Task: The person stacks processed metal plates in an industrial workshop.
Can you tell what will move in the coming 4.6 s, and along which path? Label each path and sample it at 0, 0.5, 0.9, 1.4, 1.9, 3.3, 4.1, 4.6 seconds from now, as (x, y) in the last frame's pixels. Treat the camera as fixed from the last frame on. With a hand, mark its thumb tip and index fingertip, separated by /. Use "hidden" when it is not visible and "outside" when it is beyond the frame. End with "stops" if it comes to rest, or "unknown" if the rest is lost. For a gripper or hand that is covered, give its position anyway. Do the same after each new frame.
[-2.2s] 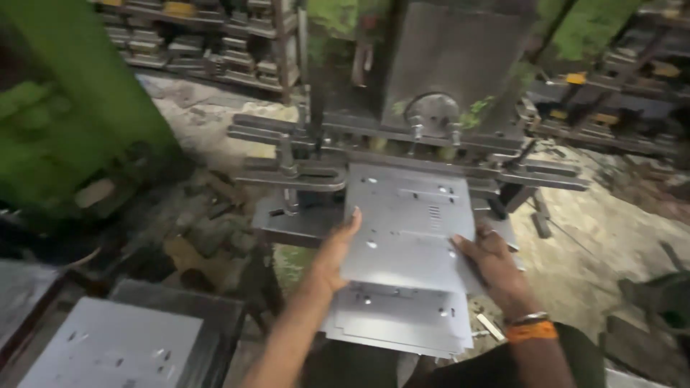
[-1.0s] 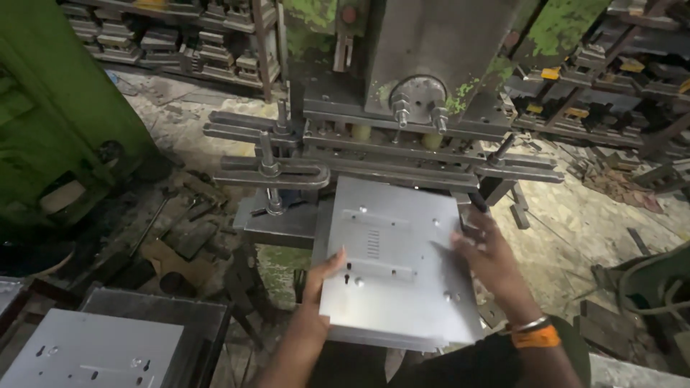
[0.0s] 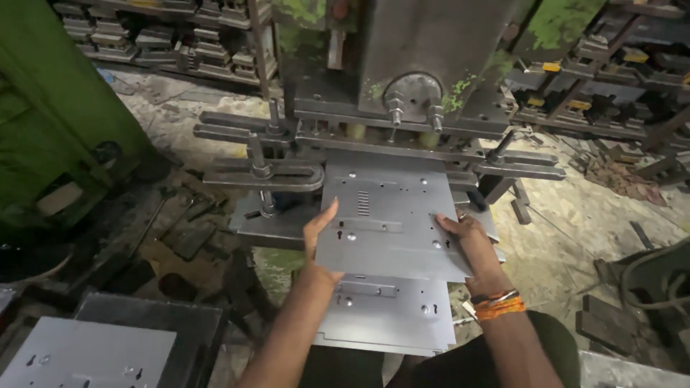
punched silver metal plate: (389, 216) (390, 217) (392, 224) (379, 276) stops
punched silver metal plate: (88, 358) (88, 358) (88, 358) (88, 358) (88, 358) (202, 319) (409, 258) (407, 215)
left hand: (333, 202)/(352, 198) (330, 200)/(350, 196) (327, 214)/(349, 208) (257, 236)/(257, 225) (135, 290)/(104, 293) (137, 250)/(128, 234) (362, 239)/(354, 233) (359, 198)/(358, 199)
right hand: (440, 216)/(432, 215) (440, 212)/(440, 225) (441, 227)/(437, 213) (418, 268)/(428, 240) outside/(166, 372) (250, 344)/(249, 325) (461, 269)/(456, 254) (449, 221)/(441, 217)

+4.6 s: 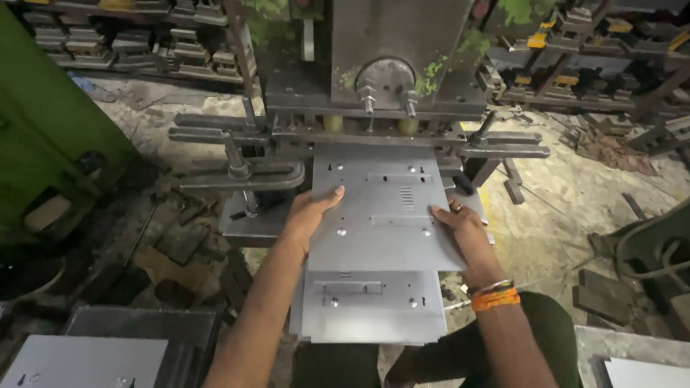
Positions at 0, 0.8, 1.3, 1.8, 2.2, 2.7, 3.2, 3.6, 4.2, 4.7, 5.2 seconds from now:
punched silver metal plate: (383, 208) (376, 209) (376, 210) (382, 217) (409, 300) (397, 253) (393, 213) (387, 211) (381, 212) (370, 271) (349, 280)
punched silver metal plate: (86, 364) (86, 364) (86, 364) (86, 364) (86, 364) (86, 364) (86, 364) (86, 364) (86, 364) outside outside
left hand: (341, 193)/(342, 195) (334, 193)/(331, 195) (333, 192)/(331, 195) (307, 195)/(342, 204) (310, 241)/(369, 244) (338, 252)/(352, 253) (337, 200)/(354, 198) (309, 199)/(333, 200) (223, 258)/(232, 259) (62, 332)/(17, 358) (98, 303)/(42, 309)
right hand: (434, 210)/(427, 207) (426, 209)/(422, 211) (427, 209)/(421, 211) (424, 220)/(438, 206) (379, 263)/(377, 198) (437, 226)/(445, 207) (440, 205)/(436, 210) (434, 202)/(433, 212) (437, 210)/(431, 211) (420, 254)/(418, 243) (362, 268)/(364, 248)

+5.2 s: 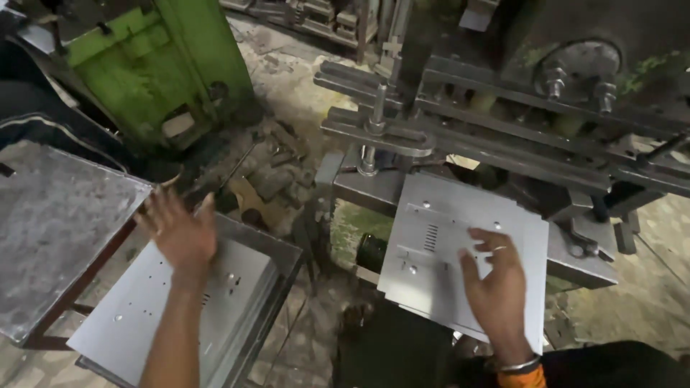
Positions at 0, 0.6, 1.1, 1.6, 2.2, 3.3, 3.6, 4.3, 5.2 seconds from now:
punched silver metal plate: (167, 315) (173, 314) (164, 308) (232, 284) (428, 276) (492, 205) (494, 206) (484, 246) (505, 225)
left hand: (206, 203)/(163, 193) (182, 196)/(164, 223) (191, 185)/(166, 192) (234, 160)/(225, 168) (347, 177)/(382, 202) (454, 186)/(449, 183) (455, 187)/(449, 184) (404, 206)/(447, 222) (434, 224)/(456, 225)
right hand: (464, 252)/(473, 232) (291, 326)/(258, 285) (280, 333)/(255, 283) (294, 303)/(271, 305) (502, 298)/(493, 287) (559, 223)/(556, 223) (560, 222)/(555, 226) (538, 241)/(548, 225) (582, 240)/(578, 223)

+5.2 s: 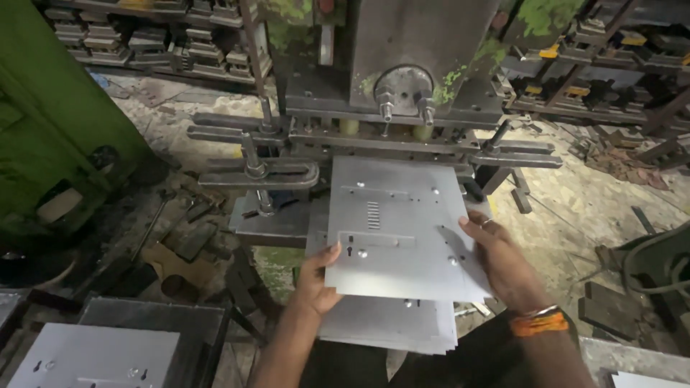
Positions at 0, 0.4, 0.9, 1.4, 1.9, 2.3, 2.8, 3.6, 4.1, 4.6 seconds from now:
punched silver metal plate: (402, 228) (389, 217) (390, 216) (389, 220) (384, 275) stops
punched silver metal plate: (97, 359) (97, 359) (97, 359) (97, 359) (97, 359) outside outside (391, 231) (390, 213) (391, 217)
left hand: (335, 247)/(358, 242) (336, 220)/(349, 220) (338, 215)/(346, 212) (338, 221)/(340, 213) (205, 267)/(202, 257) (84, 327)/(48, 350) (54, 291)/(36, 323) (352, 225)/(348, 212) (350, 206)/(348, 201) (349, 206)/(347, 205)
right hand: (458, 226)/(456, 211) (441, 218)/(437, 206) (441, 215)/(434, 203) (439, 223)/(434, 213) (332, 304)/(330, 290) outside outside/(210, 337) (460, 222)/(452, 228) (447, 204)/(447, 217) (446, 204)/(446, 219)

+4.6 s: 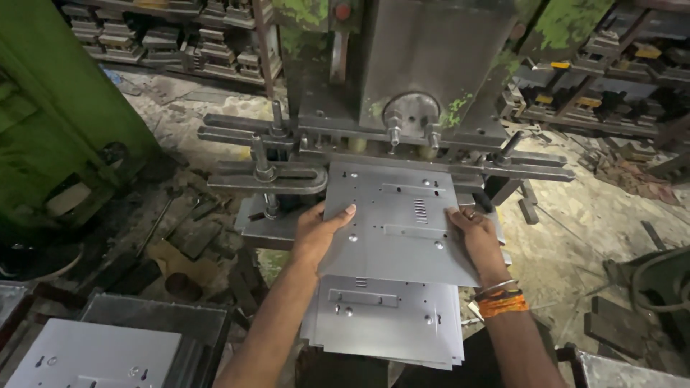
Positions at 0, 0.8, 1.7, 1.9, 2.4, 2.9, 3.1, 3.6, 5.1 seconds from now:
punched silver metal plate: (396, 223) (408, 318) (393, 222) (391, 224) (390, 235) (371, 300) stops
punched silver metal plate: (97, 357) (97, 357) (97, 357) (97, 357) (97, 357) (97, 357) (97, 357) outside (392, 216)
left hand: (353, 210)/(351, 209) (314, 257)/(370, 261) (343, 213)/(354, 215) (341, 212)/(355, 212) (341, 223)/(343, 209) (202, 266)/(204, 260) (121, 292)/(109, 286) (39, 311)/outside (350, 202)/(351, 200)
right hand: (452, 211)/(452, 227) (387, 277)/(375, 212) (449, 219)/(442, 209) (448, 218)/(441, 208) (446, 230)/(441, 218) (289, 353)/(276, 334) outside outside/(158, 386) (446, 216)/(438, 211)

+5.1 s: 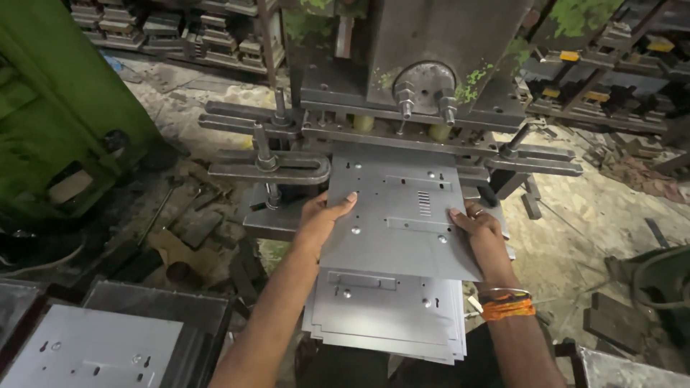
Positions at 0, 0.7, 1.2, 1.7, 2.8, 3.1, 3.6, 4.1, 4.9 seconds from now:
punched silver metal plate: (398, 212) (396, 220) (410, 307) (410, 227) (402, 216) (403, 219) (382, 273) stops
punched silver metal plate: (97, 350) (97, 350) (97, 350) (97, 350) (97, 350) (97, 350) (97, 350) (97, 350) (85, 371)
left hand: (354, 197)/(354, 195) (350, 204)/(354, 203) (316, 250)/(369, 256) (357, 236)/(369, 227) (344, 213)/(354, 207) (345, 211)/(350, 195) (286, 236)/(279, 222) (128, 275)/(109, 273) (33, 265)/(46, 279)
right hand: (454, 213)/(445, 207) (443, 216)/(457, 206) (393, 268)/(385, 201) (466, 226)/(461, 227) (454, 212)/(447, 208) (457, 215)/(453, 206) (443, 252)/(462, 225) outside/(175, 372) (196, 382)/(221, 322)

